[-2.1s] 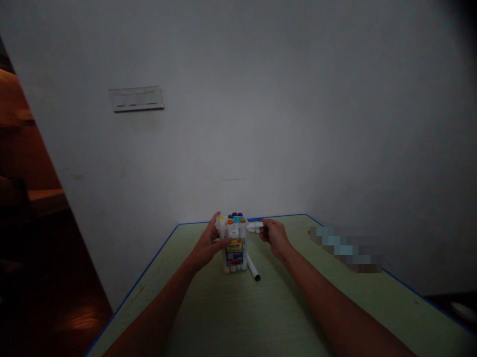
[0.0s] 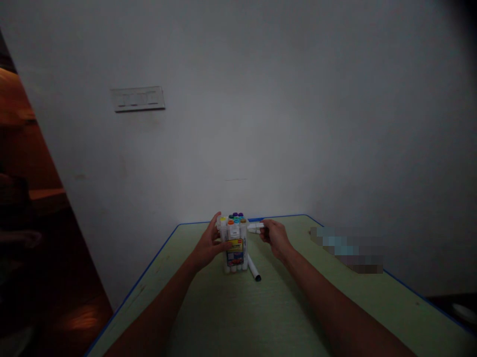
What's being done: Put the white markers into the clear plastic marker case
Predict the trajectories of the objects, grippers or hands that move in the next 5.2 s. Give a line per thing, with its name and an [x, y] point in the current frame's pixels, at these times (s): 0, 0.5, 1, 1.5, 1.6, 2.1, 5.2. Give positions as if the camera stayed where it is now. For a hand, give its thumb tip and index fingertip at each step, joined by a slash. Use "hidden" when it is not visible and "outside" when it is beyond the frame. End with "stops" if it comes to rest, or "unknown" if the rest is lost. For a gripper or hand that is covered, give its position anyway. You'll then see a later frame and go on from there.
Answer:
white marker with green cap: [257, 225] [257, 225] [257, 225] [257, 224] [257, 225] [255, 230] [250, 249]
right hand: [263, 222]/[262, 224] [263, 222]/[262, 224] [263, 222]/[263, 224] [263, 222]/[262, 224] [263, 222]/[262, 224] [262, 226]/[260, 228] [254, 238]/[247, 244]

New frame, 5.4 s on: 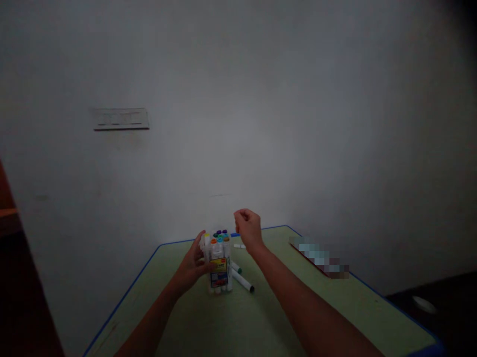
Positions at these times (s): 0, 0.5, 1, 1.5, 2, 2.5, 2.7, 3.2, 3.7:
right hand: [237, 219]/[232, 225] [236, 254]/[238, 253] [238, 261]/[239, 259] [235, 261]/[238, 261] [235, 265]/[238, 263] stops

